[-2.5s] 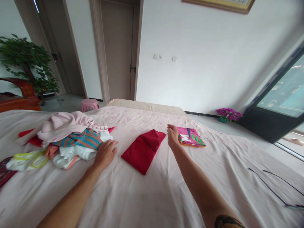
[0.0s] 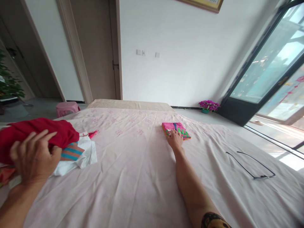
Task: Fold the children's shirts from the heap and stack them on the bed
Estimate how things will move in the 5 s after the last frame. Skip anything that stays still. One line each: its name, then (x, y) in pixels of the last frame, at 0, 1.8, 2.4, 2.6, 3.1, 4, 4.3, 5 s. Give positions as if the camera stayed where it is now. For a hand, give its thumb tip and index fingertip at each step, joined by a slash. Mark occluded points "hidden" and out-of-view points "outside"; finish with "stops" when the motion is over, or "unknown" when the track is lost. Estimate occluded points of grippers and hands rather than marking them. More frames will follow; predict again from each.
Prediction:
bright pink printed shirt: (176, 129) hidden (120, 162) (120, 162) (123, 162) (63, 138) (42, 129) (30, 131)

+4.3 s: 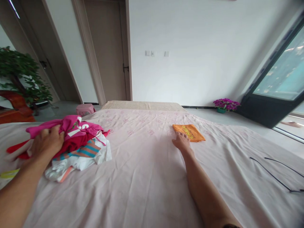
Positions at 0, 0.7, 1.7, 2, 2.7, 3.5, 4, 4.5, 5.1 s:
bright pink printed shirt: (67, 128) (59, 130) stops
orange T-shirt: (189, 132) hidden (138, 148) (138, 148) (139, 148) (143, 149) (134, 145) (84, 106) (79, 124)
left hand: (66, 133)/(61, 128) (109, 152)/(112, 147) (109, 152)/(112, 147) (109, 152)/(113, 146) (109, 152)/(113, 147) (141, 141)/(139, 140) (126, 110)/(130, 112) (56, 81)/(53, 76) (82, 140)/(85, 130)

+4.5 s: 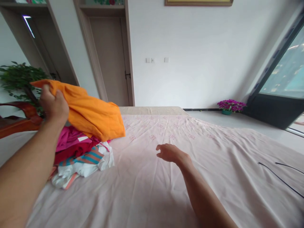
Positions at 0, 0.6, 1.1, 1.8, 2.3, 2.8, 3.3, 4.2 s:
orange T-shirt: (88, 114) (83, 132) (82, 135) (82, 135) (82, 135) (82, 135) (82, 135) hidden
left hand: (64, 94)/(61, 89) (86, 148)/(88, 137) (98, 165)/(101, 157) stops
right hand: (160, 155)/(157, 152) (164, 159)/(163, 152) (187, 168)/(190, 160) (186, 167)/(190, 159) (187, 166)/(190, 159) (187, 167)/(190, 160) (188, 168)/(190, 160) (183, 172)/(180, 163)

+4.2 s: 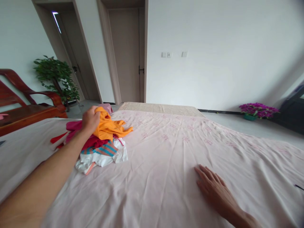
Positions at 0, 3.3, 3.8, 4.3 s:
orange T-shirt: hidden (163, 121) (166, 135) (166, 136)
right hand: (199, 180)/(195, 169) (206, 104)/(207, 106) (209, 145)/(206, 144) (199, 146)/(197, 142)

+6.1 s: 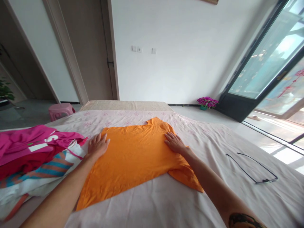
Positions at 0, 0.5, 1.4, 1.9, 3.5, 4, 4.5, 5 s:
orange T-shirt: (137, 156) (137, 156) (138, 158) (138, 158) (139, 157) (138, 145) (138, 146) (137, 158)
left hand: (108, 140)/(106, 135) (116, 161)/(116, 150) (118, 153)/(116, 143) (112, 150)/(109, 142) (86, 194)/(90, 193) (98, 145)/(97, 143) (98, 155)/(101, 147) (101, 167)/(105, 159)
right hand: (166, 141)/(165, 135) (182, 176)/(173, 168) (168, 144)/(167, 137) (169, 137)/(170, 130) (203, 181)/(195, 182) (183, 131)/(181, 130) (185, 148)/(185, 145) (182, 152)/(177, 151)

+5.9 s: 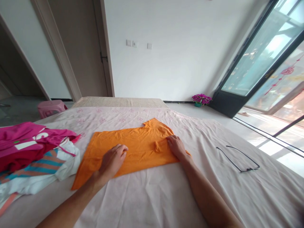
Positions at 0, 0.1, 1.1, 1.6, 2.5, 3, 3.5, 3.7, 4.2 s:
orange T-shirt: (134, 149) (134, 149) (134, 149) (134, 149) (134, 149) (127, 147) (127, 158) (127, 161) (131, 161)
left hand: (123, 152)/(127, 151) (133, 151)/(136, 148) (135, 149)/(135, 141) (108, 144)/(105, 137) (102, 136)/(100, 129) (99, 137)/(100, 133) (93, 159)/(101, 154) (89, 161)/(95, 158) (80, 171)/(85, 173)
right hand: (169, 140)/(166, 139) (169, 140)/(167, 138) (169, 139)/(167, 136) (156, 148)/(155, 139) (164, 125)/(163, 123) (159, 126)/(158, 125) (176, 146)/(168, 138) (177, 144)/(171, 141) (186, 151)/(184, 150)

